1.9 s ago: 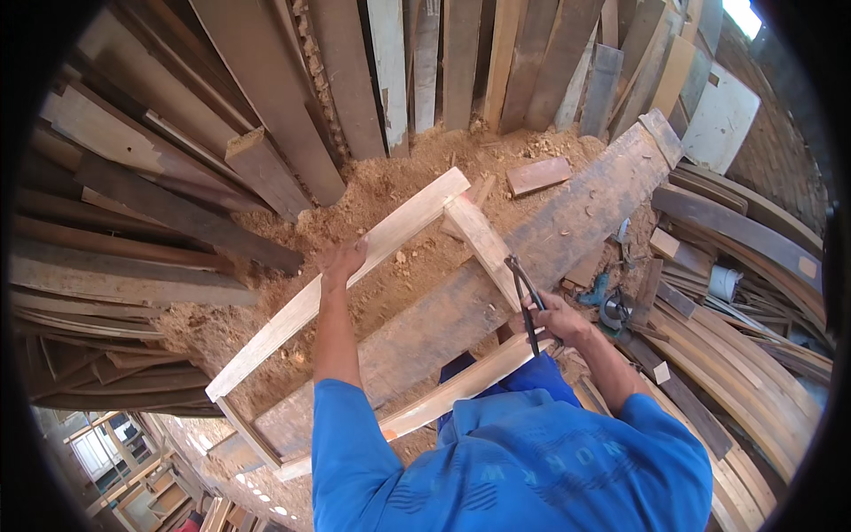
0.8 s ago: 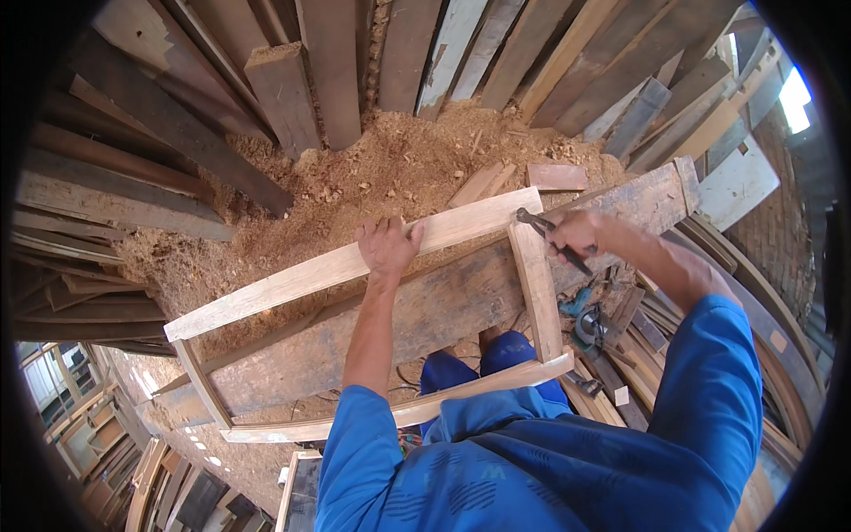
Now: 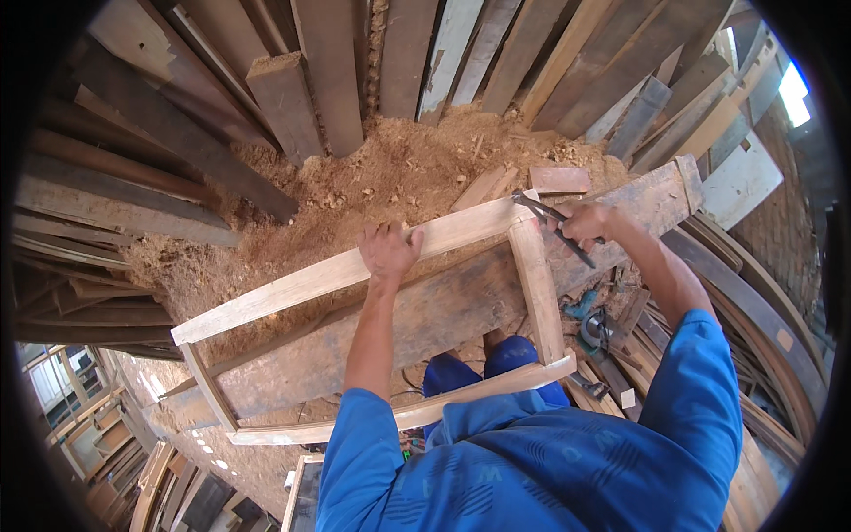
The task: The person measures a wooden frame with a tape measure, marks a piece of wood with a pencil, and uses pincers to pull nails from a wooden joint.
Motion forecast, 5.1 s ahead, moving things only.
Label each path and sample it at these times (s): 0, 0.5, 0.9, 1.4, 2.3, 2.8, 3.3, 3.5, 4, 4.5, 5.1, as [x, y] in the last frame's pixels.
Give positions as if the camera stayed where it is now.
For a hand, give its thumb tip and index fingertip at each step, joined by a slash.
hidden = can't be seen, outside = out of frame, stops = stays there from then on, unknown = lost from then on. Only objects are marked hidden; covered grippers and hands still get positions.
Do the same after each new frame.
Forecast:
light wooden rectangular frame: [379, 330] [379, 331] [379, 329] [378, 328] [378, 329] [383, 331] [396, 323] stops
long black metal pincers: [551, 222] [554, 238] [531, 257] [550, 245] [516, 279] [598, 236] [595, 253] [595, 253] [600, 240] [619, 223] [609, 229]
left hand: [418, 231]/[398, 233] [419, 231]/[398, 236] [419, 229]/[400, 233] [417, 231]/[396, 233] [416, 231]/[395, 234] [398, 220]/[380, 210] [463, 280]/[487, 284] [484, 294]/[507, 296] [467, 288]/[450, 269] [462, 287]/[447, 263] [437, 275]/[416, 252]
right hand: [567, 233]/[556, 230] [569, 249]/[562, 246] [532, 281]/[534, 276] [563, 255]/[550, 252] [522, 305]/[525, 300] [588, 261]/[598, 251] [506, 319]/[507, 311] [500, 320]/[504, 312] [591, 253]/[608, 239] [609, 249]/[608, 244] [523, 392]/[522, 395]

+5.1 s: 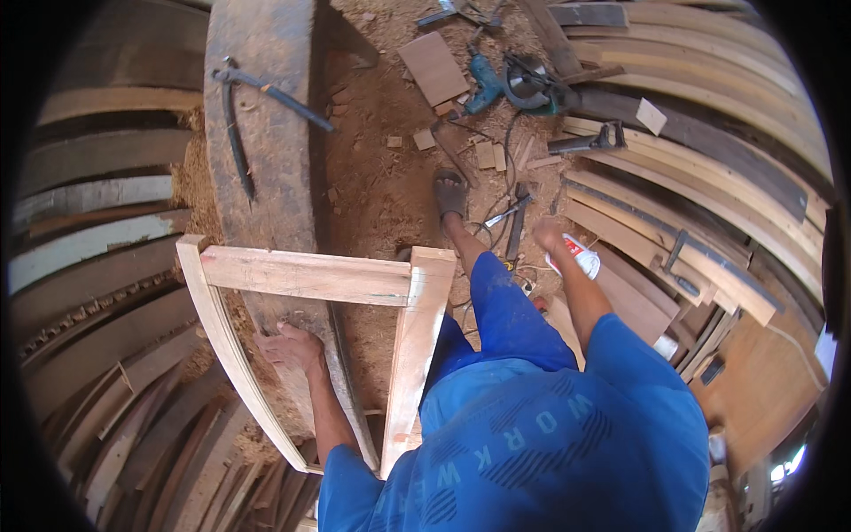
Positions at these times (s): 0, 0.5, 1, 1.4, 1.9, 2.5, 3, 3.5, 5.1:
yellow and black tape measure: hidden [512, 274] [512, 274] [510, 262] [516, 311] [404, 455] [338, 441] [265, 439] [234, 406]
left hand: [281, 321]/[255, 333] [273, 298]/[251, 311] [257, 325]/[239, 328] [243, 339]/[232, 329] [272, 321]/[248, 330] [397, 378]/[416, 357] [360, 376]/[358, 358] [327, 436]/[329, 435] [318, 437]/[315, 431]
right hand: [530, 228]/[533, 229] [499, 299]/[500, 294] [518, 293]/[524, 289] [503, 267]/[513, 266] [511, 303]/[511, 294] [424, 413]/[400, 374] [362, 406]/[327, 367] [285, 340]/[265, 336] [255, 340]/[232, 339]

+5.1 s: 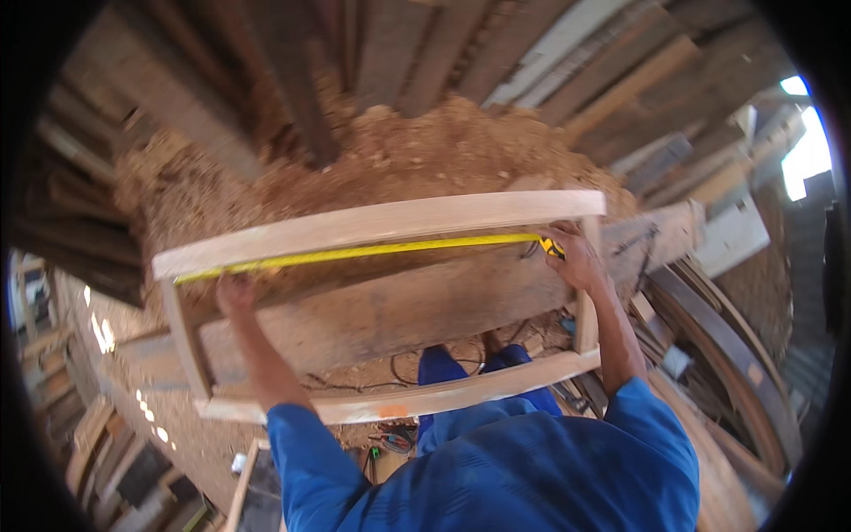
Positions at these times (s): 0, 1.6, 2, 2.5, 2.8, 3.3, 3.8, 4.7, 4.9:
yellow and black tape measure: [551, 246] [611, 232] [522, 306] [478, 350] [387, 373] [248, 423] [206, 411] [160, 439] [149, 437]
left hand: [233, 260]/[239, 254] [233, 245]/[237, 244] [304, 297]/[309, 295] [376, 425]/[381, 424] [409, 441]/[408, 441] [294, 455]/[301, 454] [236, 436]/[242, 433] [167, 447]/[169, 443] [158, 449]/[160, 447]
right hand: [559, 260]/[551, 231] [610, 251]/[608, 227] [531, 317]/[530, 300] [477, 363]/[471, 347] [387, 387]/[379, 366] [249, 435]/[248, 420] [206, 418]/[206, 408] [161, 443]/[163, 441] [149, 442]/[152, 440]

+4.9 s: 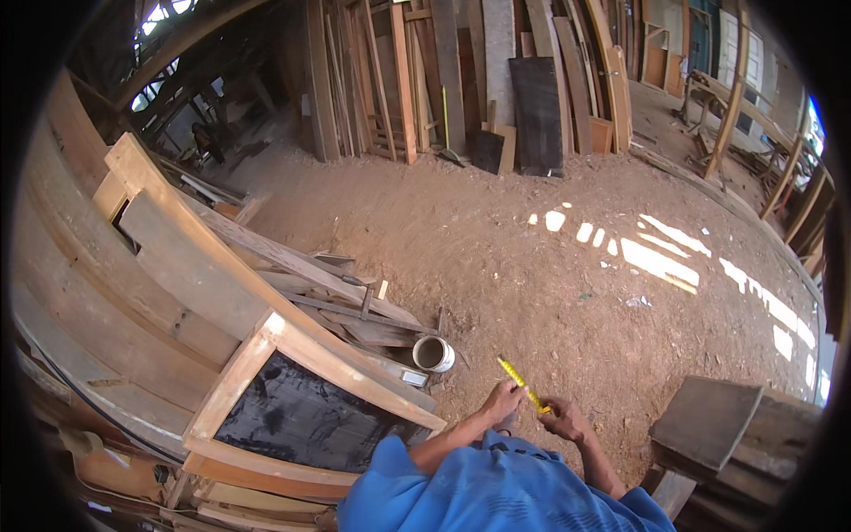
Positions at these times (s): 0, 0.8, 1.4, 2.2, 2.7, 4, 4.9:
yellow and black tape measure: [547, 411] [643, 235] [632, 158] [585, 108] [564, 88] [535, 106] [546, 71]
left hand: [522, 388]/[519, 396] [524, 291]/[524, 298] [565, 129]/[564, 129] [575, 122]/[574, 123] [547, 68]/[538, 64] [548, 58]/[548, 60] [543, 65]/[539, 63]
right hand: [540, 419]/[540, 405] [639, 238]/[638, 239] [631, 162]/[632, 165] [586, 100]/[585, 103] [565, 88]/[565, 89] [538, 104]/[536, 107] [550, 70]/[547, 72]

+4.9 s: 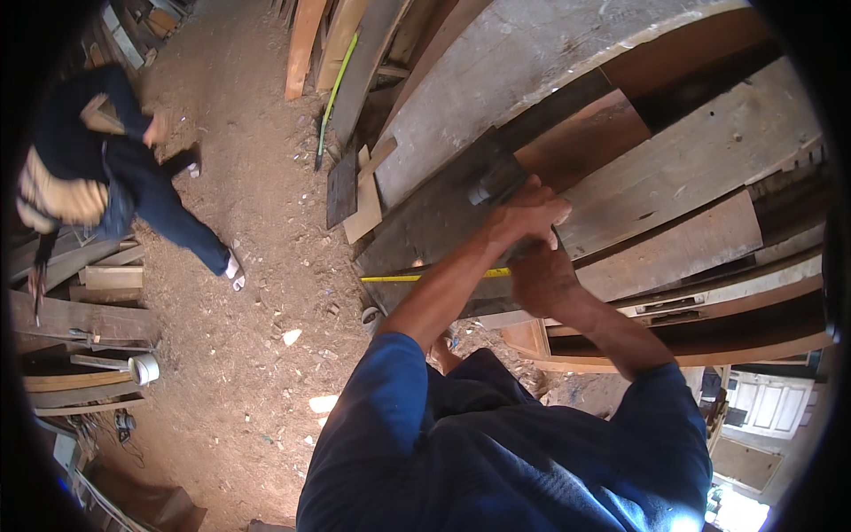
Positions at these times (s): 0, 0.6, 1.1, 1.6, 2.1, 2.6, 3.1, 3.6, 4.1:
yellow and black tape measure: [521, 271] [584, 191] [592, 190] [587, 187] [586, 162] stops
left hand: [548, 243]/[553, 223] [577, 174]/[554, 189] [579, 185]/[569, 172] [571, 181]/[563, 167] [487, 226]/[473, 207] [500, 249]/[484, 220] [497, 250]/[482, 222] stops
right hand: [526, 286]/[523, 270] [607, 206]/[582, 183] [614, 200]/[589, 181] [607, 197]/[591, 186] [605, 173]/[584, 160] stops

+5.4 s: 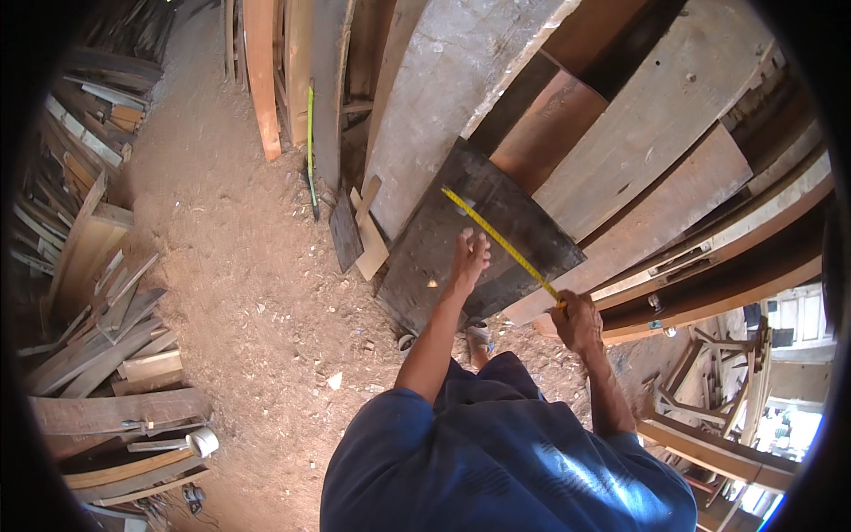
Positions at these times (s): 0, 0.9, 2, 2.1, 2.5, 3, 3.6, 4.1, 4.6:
yellow and black tape measure: [562, 306] [585, 293] [464, 355] [473, 358] [407, 382] [313, 475] [257, 509] [245, 529] outside
left hand: [480, 237]/[473, 234] [457, 278]/[450, 269] [375, 420]/[374, 419] [396, 438]/[396, 438] [407, 458]/[408, 453] [309, 488]/[314, 475] [260, 521]/[264, 504] outside/[248, 523] outside/[230, 531]
right hand: [552, 312]/[558, 298] [578, 303]/[588, 284] [461, 361]/[458, 346] [465, 362]/[460, 352] [395, 390]/[394, 393] [319, 484]/[318, 476] [263, 513]/[261, 506] [242, 531]/[242, 529] outside

